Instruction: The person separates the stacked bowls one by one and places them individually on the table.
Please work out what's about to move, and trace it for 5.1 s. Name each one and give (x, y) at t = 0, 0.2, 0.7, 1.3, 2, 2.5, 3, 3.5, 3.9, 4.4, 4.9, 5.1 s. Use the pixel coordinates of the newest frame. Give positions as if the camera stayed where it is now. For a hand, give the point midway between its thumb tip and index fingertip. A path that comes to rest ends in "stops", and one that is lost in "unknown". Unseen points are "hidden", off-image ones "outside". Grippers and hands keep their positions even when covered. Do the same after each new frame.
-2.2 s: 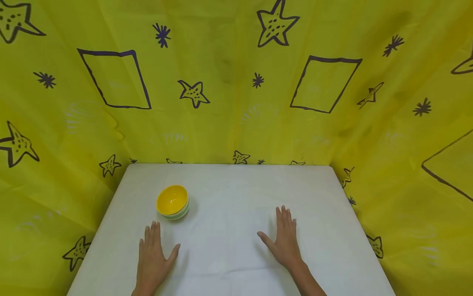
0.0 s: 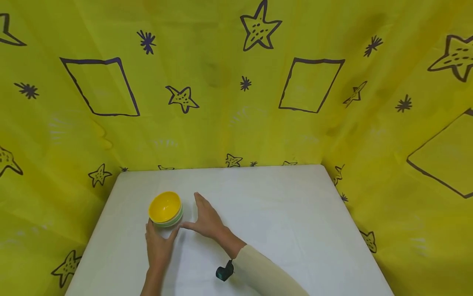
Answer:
yellow bowl: (165, 207) (165, 207) (165, 207) (164, 207) (164, 207) (165, 207) (164, 206) (163, 204) (172, 199) (190, 194) (198, 200) (201, 203)
right hand: (190, 209) (184, 207) (177, 209) (170, 209) (170, 210) (171, 210) (170, 209) (170, 207) (181, 201) (198, 196) (206, 202) (208, 206)

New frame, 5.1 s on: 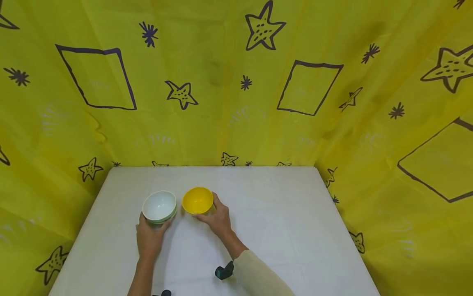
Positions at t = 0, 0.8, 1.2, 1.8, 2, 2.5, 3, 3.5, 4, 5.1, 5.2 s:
right hand: (204, 204) (208, 207) (207, 208) (204, 208) (204, 208) (205, 198) (186, 193) (173, 200) (167, 207) stops

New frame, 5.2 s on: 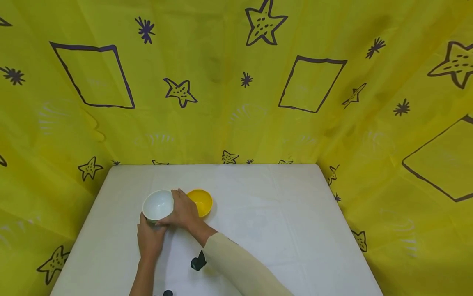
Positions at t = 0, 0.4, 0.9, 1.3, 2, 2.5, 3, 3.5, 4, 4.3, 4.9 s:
white bowl: (158, 205) (158, 205) (158, 204) (160, 203) (182, 193) (200, 189) (219, 188) (228, 195) (231, 200) stops
right hand: (166, 208) (165, 207) (165, 206) (165, 206) (188, 197) (206, 192) (225, 192) (234, 197) (237, 202) stops

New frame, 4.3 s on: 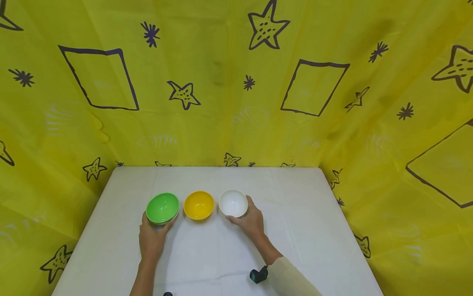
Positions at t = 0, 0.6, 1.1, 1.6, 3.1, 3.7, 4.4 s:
right hand: (239, 207) (238, 208) (230, 197) (194, 193) (168, 210) (167, 209) (171, 201)

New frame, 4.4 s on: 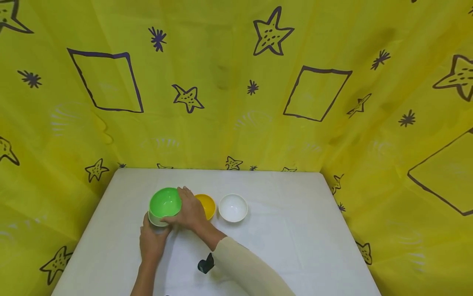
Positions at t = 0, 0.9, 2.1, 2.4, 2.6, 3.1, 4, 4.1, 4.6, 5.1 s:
green bowl: (166, 203) (192, 193) (236, 190) (247, 192) (254, 194) (262, 201) (264, 208) stops
right hand: (173, 203) (199, 193) (243, 192) (254, 194) (260, 196) (269, 204) (271, 212) stops

